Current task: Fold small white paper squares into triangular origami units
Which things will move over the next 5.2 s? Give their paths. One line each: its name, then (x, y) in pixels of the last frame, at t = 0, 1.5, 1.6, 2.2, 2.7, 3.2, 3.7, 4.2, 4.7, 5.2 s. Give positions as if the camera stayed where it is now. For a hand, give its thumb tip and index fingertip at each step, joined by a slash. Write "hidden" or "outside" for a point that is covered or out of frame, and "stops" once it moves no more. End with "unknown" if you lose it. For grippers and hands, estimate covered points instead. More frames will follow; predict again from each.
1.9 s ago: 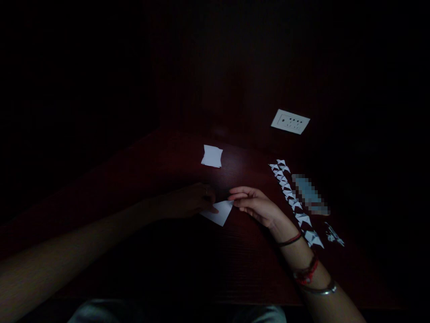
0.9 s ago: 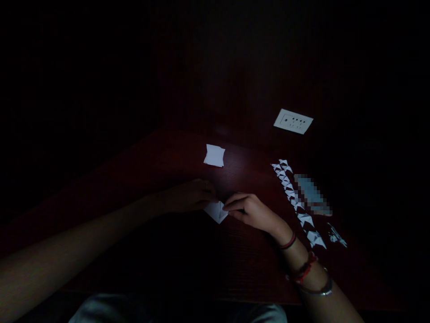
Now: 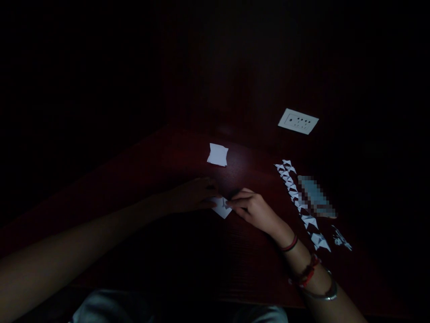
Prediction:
right hand: (233, 209)/(223, 208) (234, 215)/(222, 211) (235, 216)/(223, 212) (239, 216)/(227, 216) (235, 208)/(225, 203) (231, 207)/(223, 203) (236, 213)/(233, 215) (244, 209)/(235, 206) (235, 211)/(225, 204) (233, 212)/(224, 200)

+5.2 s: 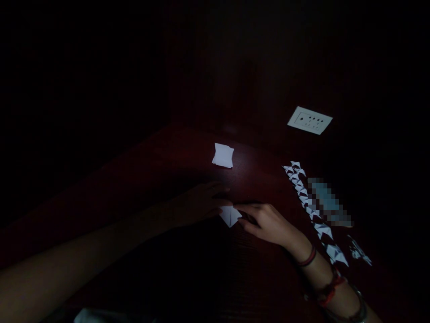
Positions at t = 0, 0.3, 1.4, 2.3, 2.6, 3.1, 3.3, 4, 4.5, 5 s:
right hand: (242, 222)/(232, 208) (241, 223)/(232, 208) (246, 224)/(237, 210) (245, 223)/(236, 212) (241, 224)/(234, 208) (238, 229)/(232, 206) (238, 229)/(231, 205) (241, 227)/(235, 208) (251, 219)/(248, 221) (246, 220)/(236, 213)

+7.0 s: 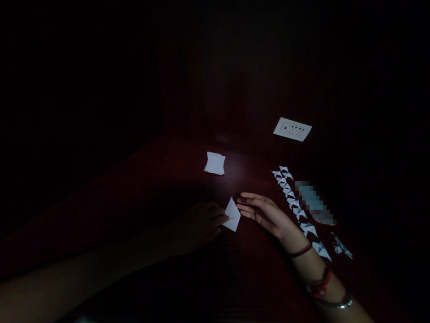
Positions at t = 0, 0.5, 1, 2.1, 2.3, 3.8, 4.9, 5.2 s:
left hand: (221, 229)/(230, 221) (220, 235)/(231, 226) (216, 234)/(228, 228) (215, 224)/(226, 219) (211, 226)/(227, 220) (225, 227)/(231, 217) (227, 236)/(229, 216) (226, 237)/(230, 216)
right hand: (248, 201)/(242, 195) (239, 209)/(236, 203) (235, 216)/(229, 219) (232, 214)/(228, 218) (233, 215)/(228, 218) (236, 218)/(231, 210) (245, 221)/(239, 219) (244, 218)/(235, 209)

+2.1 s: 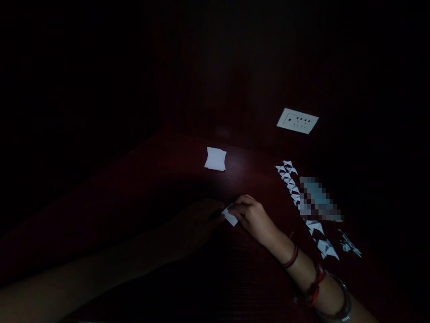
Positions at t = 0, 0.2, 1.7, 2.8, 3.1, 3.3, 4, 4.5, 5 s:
left hand: (215, 223)/(227, 217) (211, 224)/(227, 218) (226, 225)/(231, 215) (227, 234)/(229, 214) (227, 235)/(231, 213) (226, 236)/(233, 212) (227, 232)/(231, 215) stops
right hand: (232, 211)/(228, 216) (233, 213)/(228, 216) (237, 216)/(232, 208) (246, 219)/(240, 217) (245, 216)/(236, 207) (242, 216)/(234, 207) (240, 216)/(233, 207) (240, 218)/(236, 210) (240, 216)/(235, 213)

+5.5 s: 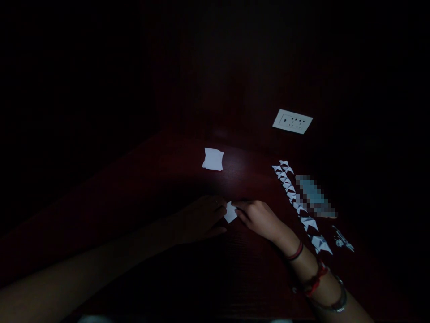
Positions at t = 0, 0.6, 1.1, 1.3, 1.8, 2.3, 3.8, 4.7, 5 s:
left hand: (226, 228)/(228, 213) (225, 227)/(226, 212) (223, 226)/(228, 212) (224, 225)/(227, 212) (217, 224)/(224, 214) (216, 220)/(223, 214) (223, 214)/(230, 205) (220, 211)/(229, 206) (219, 212)/(229, 205)
right hand: (238, 211)/(229, 206) (238, 211)/(233, 210) (240, 216)/(231, 216) (241, 215)/(233, 217) (241, 214)/(233, 215) (238, 217)/(231, 213) (237, 216)/(230, 207) (242, 220)/(235, 217) (238, 215)/(235, 214)

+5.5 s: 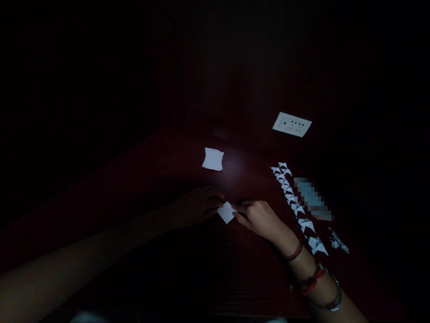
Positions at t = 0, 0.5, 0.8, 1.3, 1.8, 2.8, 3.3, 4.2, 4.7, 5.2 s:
left hand: (218, 210)/(226, 206) (207, 212)/(219, 211) (212, 214)/(223, 210) (213, 222)/(226, 218) (214, 221)/(226, 216) (216, 218)/(226, 215) (219, 199)/(220, 194) (214, 199)/(215, 197) (219, 208)/(219, 196) (215, 207)/(218, 185)
right hand: (236, 214)/(232, 209) (234, 216)/(232, 209) (233, 215)/(231, 208) (234, 208)/(229, 198) (230, 207)/(226, 203) (239, 193)/(236, 196) (235, 196)/(234, 198) (231, 208)/(224, 188) stops

